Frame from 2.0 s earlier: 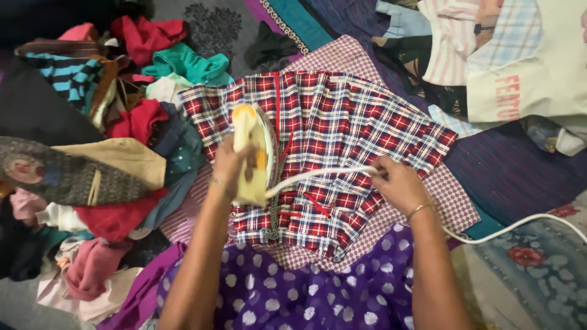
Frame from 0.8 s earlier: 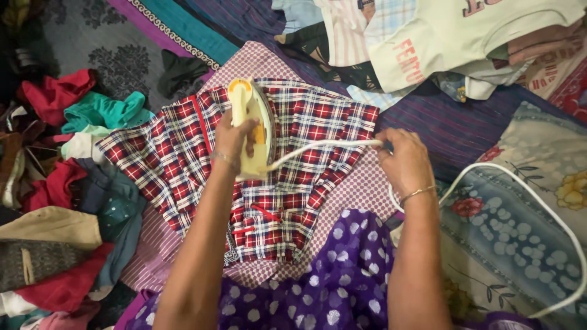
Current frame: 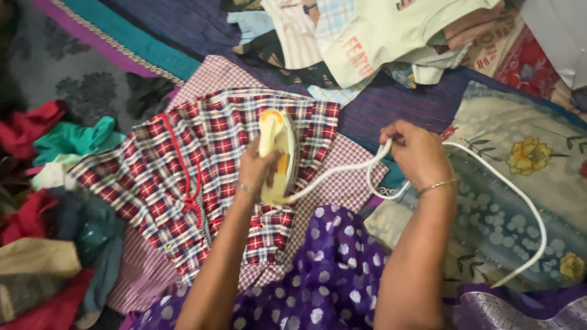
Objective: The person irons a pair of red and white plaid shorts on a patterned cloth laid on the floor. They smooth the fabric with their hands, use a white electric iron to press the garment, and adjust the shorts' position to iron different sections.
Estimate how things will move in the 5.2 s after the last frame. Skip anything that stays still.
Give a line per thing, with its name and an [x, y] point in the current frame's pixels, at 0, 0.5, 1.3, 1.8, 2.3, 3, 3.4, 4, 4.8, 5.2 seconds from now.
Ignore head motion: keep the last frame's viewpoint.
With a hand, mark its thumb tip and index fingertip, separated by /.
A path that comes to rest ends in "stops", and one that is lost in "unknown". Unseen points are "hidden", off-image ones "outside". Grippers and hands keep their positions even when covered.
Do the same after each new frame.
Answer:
cream electric iron: [278, 156] [261, 127] [335, 153] [364, 156] [349, 156] [348, 159] [344, 172] stops
red and white plaid shorts: [211, 174] [211, 174] [211, 174] [211, 174] [211, 174] [206, 177] [193, 200] [178, 220] outside [99, 289]
white power cord: [394, 194] [388, 184] [437, 87] [519, 77] [449, 92] stops
left hand: [279, 152]/[273, 142] [265, 119]/[257, 111] [342, 155]/[334, 138] [372, 157]/[362, 135] [193, 234]/[176, 227] [186, 251]/[171, 257] [172, 261]/[163, 258] [160, 258]/[136, 236] outside outside
right hand: [389, 141]/[386, 138] [393, 119]/[390, 111] [526, 119]/[513, 94] [485, 123]/[514, 117] [349, 135]/[382, 111] [334, 150]/[352, 121] [226, 298]/[220, 248] [206, 290]/[194, 247] unknown

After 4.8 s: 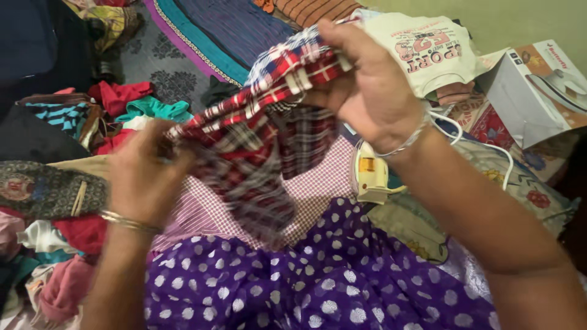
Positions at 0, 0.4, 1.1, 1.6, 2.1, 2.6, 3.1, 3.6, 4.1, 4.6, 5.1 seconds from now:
cream electric iron: [371, 172] [371, 172] [371, 172] [371, 172] [371, 172] [371, 172] [377, 170] [344, 141] [322, 152] [324, 157] [316, 160]
red and white plaid shorts: [266, 128] [266, 116] [281, 62] [275, 149] [273, 159] [267, 154] stops
left hand: [191, 150]/[179, 131] [160, 75]/[149, 55] [201, 52]/[203, 35] [205, 192]/[209, 185] [197, 203]/[203, 193] [267, 202]/[269, 185] [294, 235]/[292, 211] [297, 228]/[294, 206] [302, 197]/[294, 183] [324, 140]/[319, 142] [315, 151]/[308, 150]
right hand: [329, 26]/[320, 39] [334, 25]/[324, 32] [314, 89]/[319, 86] [274, 216]/[280, 228] [266, 238]/[271, 250] [365, 132]/[374, 133] [378, 159]/[380, 162] [343, 138]/[344, 136] [333, 127]/[334, 128] [407, 106]/[385, 111] [436, 115]/[417, 113]

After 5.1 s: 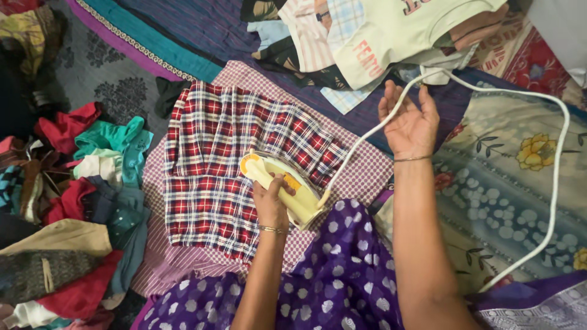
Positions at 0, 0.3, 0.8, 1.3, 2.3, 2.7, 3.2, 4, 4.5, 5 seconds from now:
cream electric iron: [284, 187] [290, 174] [301, 149] [290, 168] [297, 130] [257, 209] [274, 160] [281, 189] [270, 207] [306, 147]
red and white plaid shorts: [234, 165] [234, 165] [240, 169] [251, 159] stops
white power cord: [472, 88] [469, 86] [481, 87] [481, 87] [484, 81] [460, 111] [460, 105] [461, 110] [454, 127] [454, 127]
left hand: [280, 175]/[273, 173] [291, 155]/[283, 154] [294, 137]/[290, 134] [287, 155]/[282, 151] [291, 115]/[291, 116] [253, 189]/[249, 184] [274, 142]/[271, 139] [277, 176]/[275, 171] [267, 193]/[266, 189] [305, 130]/[304, 130]
right hand: [427, 88]/[401, 88] [426, 91]/[409, 84] [350, 147]/[358, 143] [368, 124]/[371, 115] [478, 87]/[456, 74] [418, 107]/[405, 103] [429, 112]/[416, 107] [416, 112]/[381, 113] [385, 139]/[379, 142] [377, 109]/[346, 117]

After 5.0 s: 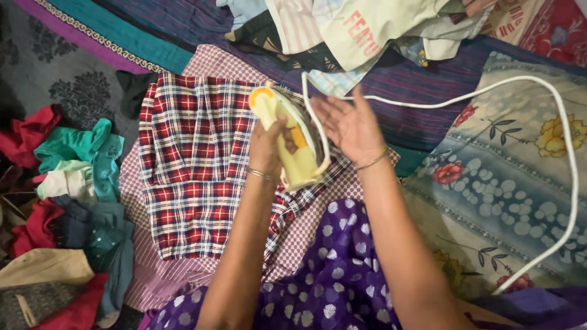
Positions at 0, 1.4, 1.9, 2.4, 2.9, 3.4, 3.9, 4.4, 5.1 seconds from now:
cream electric iron: [286, 138] [305, 129] [297, 135] [254, 196] [276, 184] [331, 130] [239, 203] [256, 149] [247, 172]
white power cord: [463, 97] [477, 72] [487, 11] [471, 78] [487, 92] [507, 62] [479, 69] [483, 67] [470, 66]
left hand: [282, 119]/[282, 118] [305, 110]/[303, 114] [298, 120]/[297, 121] [254, 192]/[250, 187] [277, 171]/[271, 171] [336, 117]/[329, 114] [232, 188]/[225, 187] [252, 131]/[245, 127] [239, 161]/[239, 158]
right hand: [361, 88]/[327, 99] [431, 65]/[422, 72] [586, 66]/[574, 45] [558, 82]/[550, 69] [585, 97]/[576, 97] outside [562, 81]/[546, 71] [580, 92]/[562, 81] [550, 80]/[541, 66]

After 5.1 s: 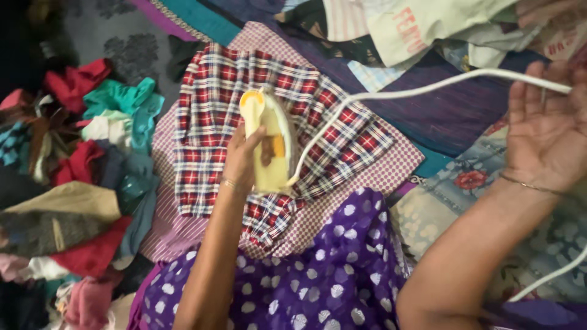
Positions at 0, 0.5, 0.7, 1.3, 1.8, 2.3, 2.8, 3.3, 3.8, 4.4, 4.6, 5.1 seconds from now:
cream electric iron: [269, 141] [194, 205] [196, 202] [154, 189] [106, 132] [116, 95] [165, 183] [165, 97] [162, 119] [139, 124] stops
red and white plaid shorts: [261, 142] [261, 142] [261, 142] [261, 142] [261, 142] [261, 142] [261, 142] [261, 142] [261, 142] [186, 154] [200, 151] [172, 153]
white power cord: [504, 73] [422, 120] [378, 103] stops
small black cloth: [183, 55] [183, 55] [183, 55] [183, 55] [183, 55] [183, 55] [183, 55] [183, 55] [183, 55] [183, 55] [183, 55] [170, 63]
left hand: [263, 130]/[263, 127] [191, 191]/[194, 190] [185, 191]/[198, 197] [169, 186]/[159, 182] [184, 186]/[167, 175] [184, 181]/[170, 173] [186, 183]/[174, 168] [187, 183]/[177, 168] [188, 180]/[179, 169] [185, 178]/[181, 170] stops
right hand: [583, 96]/[577, 81] [413, 114]/[416, 132] [275, 156]/[282, 154] [179, 188]/[189, 176] [153, 120]/[161, 104] [172, 65]/[181, 57] [201, 175]/[212, 155] [221, 70]/[229, 60] [217, 92]/[229, 81] [186, 54]/[196, 43] [223, 41]/[228, 32] [179, 52]/[177, 39]

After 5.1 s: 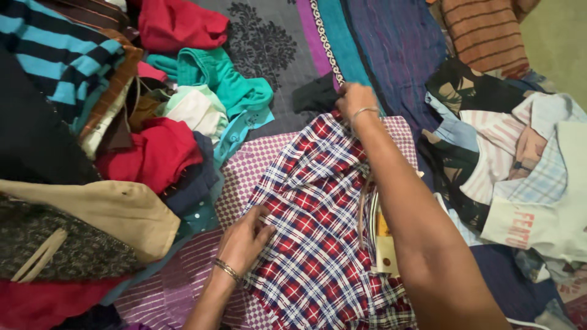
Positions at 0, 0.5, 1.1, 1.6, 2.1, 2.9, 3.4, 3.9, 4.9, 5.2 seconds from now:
cream electric iron: [380, 229] [380, 229] [380, 229] [380, 229] [380, 229] [380, 229] [380, 229] [390, 229] [320, 180] [354, 154]
red and white plaid shorts: [312, 220] [314, 222] [316, 223] [316, 220] [318, 222] [316, 227] [318, 221] [319, 237] stops
small black cloth: [317, 94] [278, 64] stops
left hand: [272, 228]/[265, 212] [271, 230]/[263, 214] [270, 230]/[263, 215] [274, 232]/[264, 217] [275, 231]/[265, 217] [275, 233]/[266, 219] [276, 232]/[266, 217] [277, 233]/[271, 214] [276, 251]/[259, 197] [274, 257]/[256, 202]
right hand: [336, 98]/[341, 84] [351, 107]/[357, 105] [359, 125]/[367, 132] [356, 94]/[356, 91] [349, 87]/[353, 82] [362, 116]/[351, 102] [339, 101]/[337, 66] [400, 203]/[404, 206] [328, 157]/[336, 150] [365, 121]/[371, 128]

